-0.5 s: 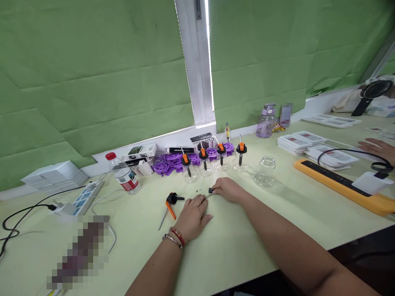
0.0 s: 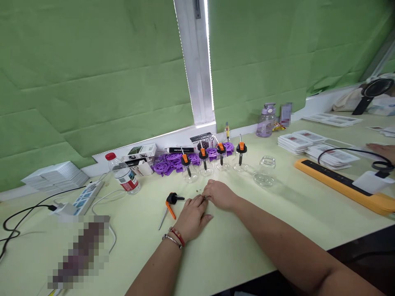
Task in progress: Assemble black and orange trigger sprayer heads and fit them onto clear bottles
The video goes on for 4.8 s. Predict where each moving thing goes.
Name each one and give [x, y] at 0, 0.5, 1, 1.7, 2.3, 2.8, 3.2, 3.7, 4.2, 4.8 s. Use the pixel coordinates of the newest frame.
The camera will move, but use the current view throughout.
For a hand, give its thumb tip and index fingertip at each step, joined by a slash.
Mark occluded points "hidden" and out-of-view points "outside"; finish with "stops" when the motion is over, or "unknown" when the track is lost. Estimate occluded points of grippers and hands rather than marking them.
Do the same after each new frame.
left hand: [211, 216]/[212, 202] [210, 218]/[211, 202] [209, 217]/[210, 204] [209, 217]/[210, 205] [221, 211]/[218, 199] stops
right hand: [209, 198]/[206, 201] [210, 200]/[207, 200] [211, 199]/[208, 202] [214, 180]/[215, 180] [213, 182]/[213, 182] [214, 184]/[212, 183] [214, 184]/[213, 182] [219, 186]/[220, 185] stops

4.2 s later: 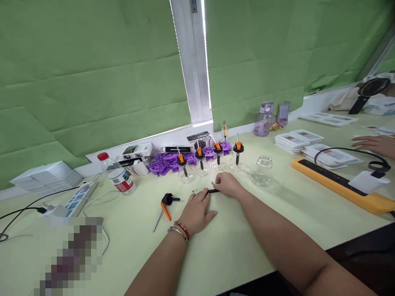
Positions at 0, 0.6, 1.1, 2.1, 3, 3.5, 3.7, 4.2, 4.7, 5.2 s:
black sprayer cap with metal nozzle: [169, 199] [169, 199] [170, 197] [178, 204] [185, 221] [176, 217] [166, 200] [165, 199] [175, 188] [182, 179]
orange trigger lever: [166, 211] [166, 211] [167, 215] [170, 224] [167, 240] [158, 232] [158, 216] [162, 214] [164, 213] [169, 208]
small metal pin: hidden hidden hidden hidden [188, 213] [184, 204] [182, 203] [178, 201] stops
left hand: [216, 212]/[213, 195] [216, 213]/[214, 197] [179, 190]/[173, 188] [184, 205]/[186, 201] [189, 230]/[190, 227] [175, 218]/[183, 211] [167, 195]/[169, 201] stops
right hand: [215, 187]/[217, 186] [214, 185]/[216, 186] [213, 181]/[217, 184] [188, 212]/[193, 218] [188, 205]/[194, 208] [189, 197]/[190, 200] [189, 206]/[188, 209] [188, 205]/[187, 207] [184, 191]/[184, 198] [190, 186]/[188, 181]

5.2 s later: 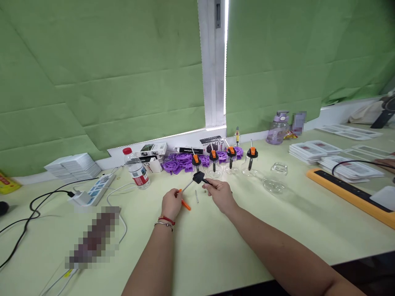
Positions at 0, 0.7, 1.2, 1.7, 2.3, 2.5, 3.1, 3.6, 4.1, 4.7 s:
black sprayer cap with metal nozzle: [199, 177] [180, 199] [161, 208] [148, 211] stops
black and orange sprayer head: [196, 160] [196, 160] [196, 160] [197, 161] [186, 188] [193, 192] [184, 187] [181, 186] stops
clear bottle: [198, 169] [198, 169] [198, 169] [198, 175] [192, 208] [197, 219] [187, 216] [183, 214] [182, 213] [181, 211]
left hand: [182, 192]/[182, 194] [187, 192]/[186, 187] [161, 200]/[156, 199] [168, 186]/[158, 187] [200, 201]/[193, 184] [204, 211]/[200, 192] [189, 200]/[188, 179] [185, 199]/[185, 180] [184, 199]/[184, 180] [183, 197]/[182, 181]
right hand: [205, 184]/[202, 180] [192, 202]/[185, 199] [207, 172]/[205, 160] [196, 165]/[195, 155] [202, 177]/[202, 178] [213, 168]/[213, 180] [212, 174]/[211, 183] [210, 176]/[210, 183] [208, 180]/[210, 181] [207, 185]/[208, 185]

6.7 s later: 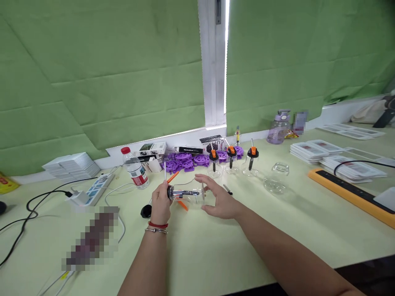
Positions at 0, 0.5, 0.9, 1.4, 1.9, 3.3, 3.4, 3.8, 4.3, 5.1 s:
black and orange sprayer head: [170, 193] [172, 193] [171, 193] [167, 191] [168, 191] [181, 194] [183, 192] [185, 186] [186, 182] [186, 198]
clear bottle: [192, 195] [193, 195] [193, 196] [205, 195] [275, 193] [256, 176] stops
left hand: [168, 181]/[172, 192] [170, 181]/[171, 194] [168, 181]/[173, 191] [163, 181]/[167, 189] [166, 181]/[170, 188] [177, 184]/[182, 191] [178, 184]/[181, 185] [184, 187]/[182, 180] [205, 205]/[186, 174] [187, 186]/[188, 192]
right hand: [201, 205]/[197, 179] [201, 204]/[190, 192] [202, 193]/[203, 175] [218, 199]/[207, 197] [270, 204]/[281, 190] [199, 192]/[201, 202] [202, 190]/[203, 200] [202, 196]/[200, 207] [202, 197]/[201, 209] [205, 196]/[203, 199]

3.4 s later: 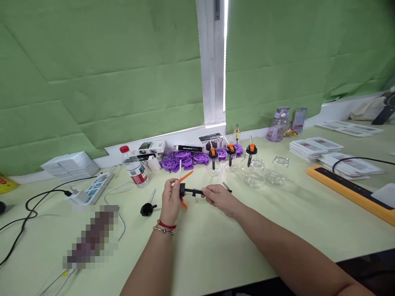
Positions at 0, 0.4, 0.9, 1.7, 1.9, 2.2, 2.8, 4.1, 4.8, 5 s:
black and orange sprayer head: [183, 190] [184, 185] [185, 180] [185, 196] [187, 199] [193, 203] [196, 205] stops
left hand: [177, 182]/[181, 183] [183, 186]/[181, 178] [204, 203]/[185, 172] [186, 184]/[187, 190] [191, 186]/[194, 195] [198, 188]/[199, 198] [203, 193]/[204, 197] [203, 198]/[201, 201] stops
right hand: [201, 188]/[203, 198] [202, 194]/[200, 205] [201, 195]/[200, 206] [205, 194]/[202, 197] [206, 198]/[201, 198] [207, 200]/[204, 198] [210, 200]/[207, 197] [209, 200]/[205, 200] stops

